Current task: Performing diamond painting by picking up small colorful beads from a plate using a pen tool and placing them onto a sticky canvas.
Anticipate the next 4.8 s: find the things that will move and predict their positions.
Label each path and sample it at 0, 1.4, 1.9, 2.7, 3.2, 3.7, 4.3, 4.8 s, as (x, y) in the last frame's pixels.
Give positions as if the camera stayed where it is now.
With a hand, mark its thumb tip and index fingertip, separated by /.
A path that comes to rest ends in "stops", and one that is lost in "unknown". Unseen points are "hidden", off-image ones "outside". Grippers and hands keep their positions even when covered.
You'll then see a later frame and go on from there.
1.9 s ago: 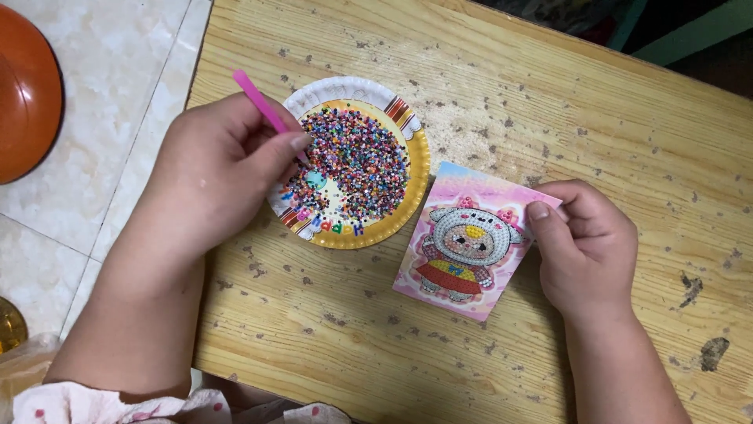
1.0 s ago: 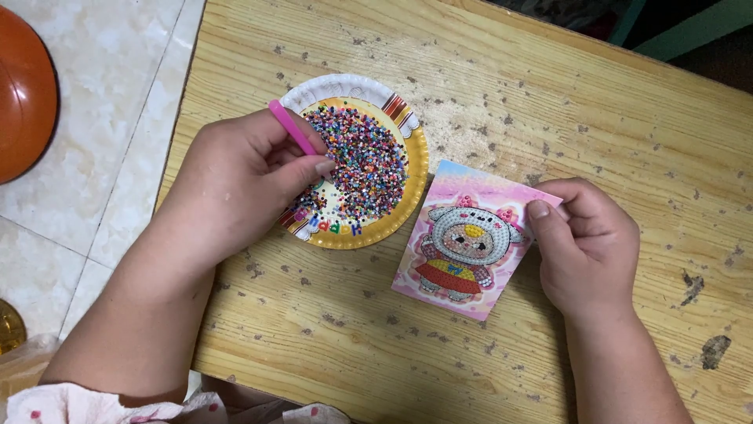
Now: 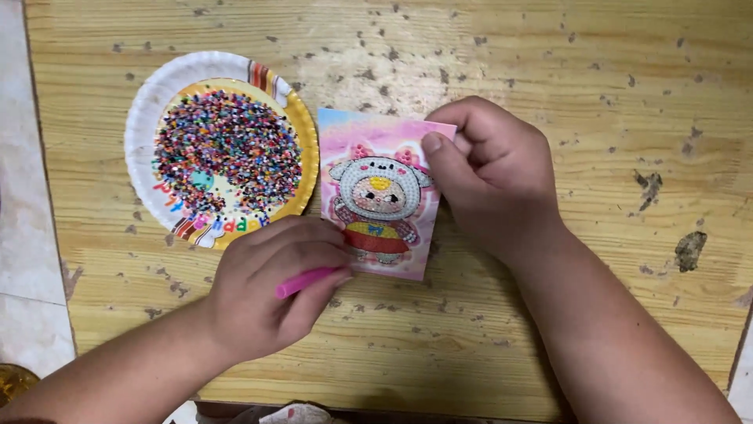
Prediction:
pink diamond painting pen: (314, 276) (130, 176) (91, 124) (165, 152) (165, 153) (151, 146) (125, 226) (131, 220)
left hand: (344, 275)/(343, 265) (196, 168)/(188, 157) (141, 136)/(141, 132) (187, 171)/(182, 181) (188, 171)/(178, 192) (174, 161)/(186, 164) (163, 217)/(169, 215) (171, 208)/(170, 210)
right hand: (430, 137)/(422, 145) (431, 136)/(423, 144) (431, 143)/(431, 133) stops

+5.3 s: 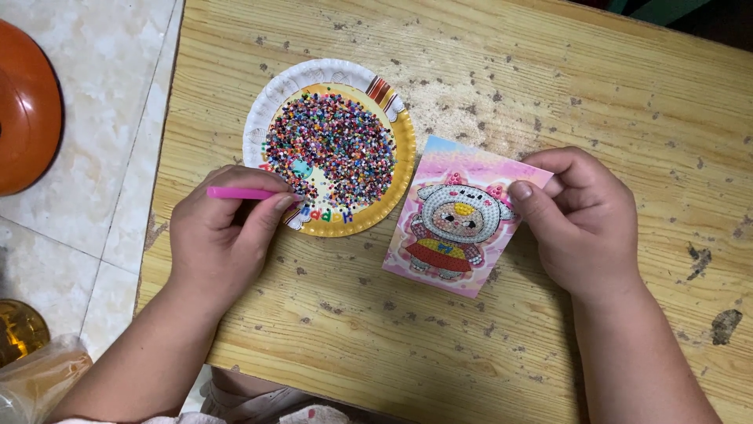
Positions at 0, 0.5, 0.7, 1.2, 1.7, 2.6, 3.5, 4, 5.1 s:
pink diamond painting pen: (255, 194) (257, 212) (276, 212) (282, 213) (277, 228) (385, 306) (388, 305) (306, 234) (308, 222)
left hand: (290, 192)/(290, 195) (286, 206)/(291, 203) (307, 207)/(309, 206) (312, 207)/(310, 206) (309, 221)/(310, 218) (405, 302)/(413, 290) (411, 301)/(418, 288) (334, 227)/(335, 218) (334, 215)/(335, 207)
right hand: (515, 187)/(521, 171) (513, 185)/(517, 171) (512, 185)/(517, 172) (510, 183)/(516, 170) (510, 183)/(514, 171) (509, 184)/(509, 176) (508, 185)/(506, 179) (509, 186)/(514, 173) (507, 186)/(512, 175)

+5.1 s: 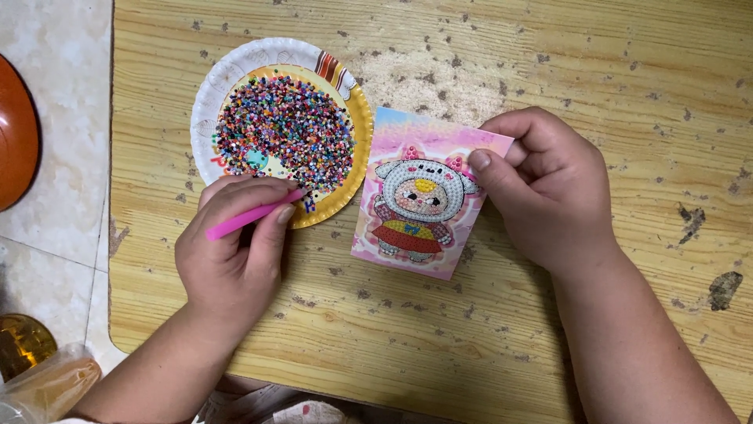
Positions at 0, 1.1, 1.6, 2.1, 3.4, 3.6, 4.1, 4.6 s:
pink diamond painting pen: (259, 213) (216, 204) (256, 211) (253, 213) (256, 230) (317, 280) (341, 295) (341, 292)
left hand: (287, 204)/(288, 195) (244, 194)/(242, 184) (287, 202)/(286, 196) (285, 204)/(285, 197) (291, 223)/(291, 209) (337, 282)/(351, 266) (363, 291)/(372, 282) (363, 291)/(373, 277)

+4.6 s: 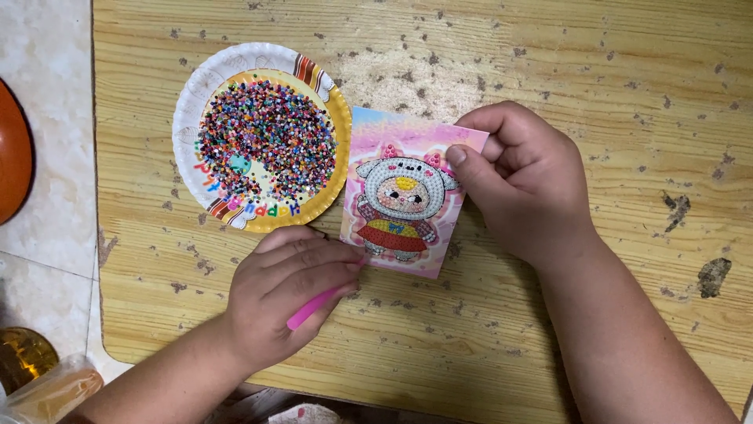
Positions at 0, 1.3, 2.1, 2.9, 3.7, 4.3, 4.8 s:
pink diamond painting pen: (326, 292) (305, 292) (212, 251) (107, 91) (124, 106) (140, 109) (142, 109)
pink cartoon diamond painting canvas: (406, 192) (403, 192) (396, 214) stops
left hand: (348, 290)/(358, 275) (330, 287)/(334, 271) (239, 249)/(244, 232) (132, 92)/(150, 110) (136, 91)/(157, 97) (156, 100)/(173, 98) (156, 99)/(173, 100)
right hand: (454, 152)/(454, 141) (451, 151)/(451, 140) (442, 163)/(435, 159) (446, 165)/(437, 145) (451, 163)/(443, 141) stops

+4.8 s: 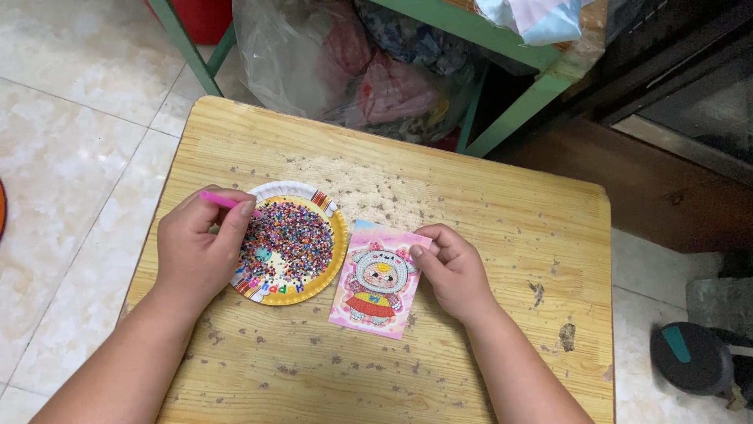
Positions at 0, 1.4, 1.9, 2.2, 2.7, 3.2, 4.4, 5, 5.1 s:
pink diamond painting pen: (232, 204) (242, 209) (243, 209) (244, 210) (205, 186) (226, 204) (263, 220) (241, 216) (241, 214)
pink cartoon diamond painting canvas: (379, 279) (379, 279) (380, 278) (380, 278) (387, 273) (392, 272) stops
left hand: (244, 199)/(252, 200) (255, 206)/(261, 204) (256, 208)/(263, 204) (257, 208)/(264, 205) (221, 188)/(230, 190) (241, 214)/(241, 221) (279, 224)/(288, 238) (255, 211)/(250, 232) (255, 211)/(250, 230)
right hand: (413, 249)/(409, 237) (414, 249)/(408, 236) (414, 249)/(409, 237) (414, 249)/(409, 236) (426, 244)/(421, 232) (430, 245)/(429, 236) stops

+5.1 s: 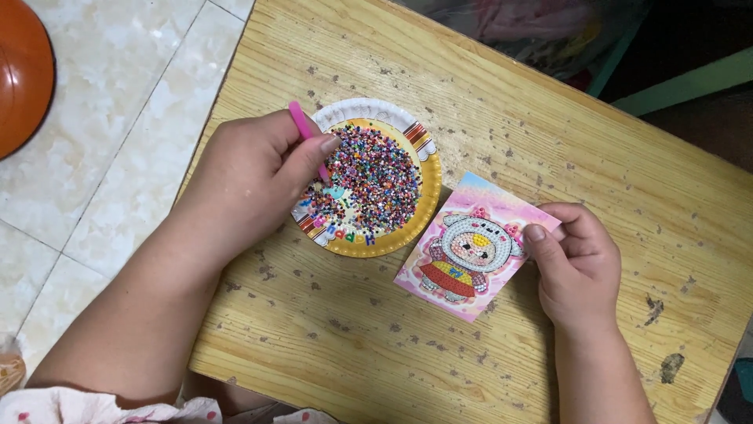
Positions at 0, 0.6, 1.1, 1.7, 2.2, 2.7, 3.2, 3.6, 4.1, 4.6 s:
pink diamond painting pen: (311, 141) (317, 146) (290, 110) (406, 285) (413, 290) (417, 294) (420, 295) (420, 295) (307, 178) (289, 134)
left hand: (329, 141)/(318, 164) (336, 146)/(325, 167) (319, 129)/(322, 117) (430, 295)/(436, 277) (431, 297)/(435, 282) (435, 300)/(439, 283) (438, 301)/(440, 285) (438, 300)/(441, 284) (340, 176)/(337, 177) (308, 152)/(302, 151)
right hand: (531, 228)/(538, 216) (532, 228)/(537, 216) (529, 224)/(531, 214) (519, 225)/(524, 212) (521, 223)/(523, 213) (521, 222)/(524, 215) (519, 223)/(522, 212) (519, 224)/(523, 213) stops

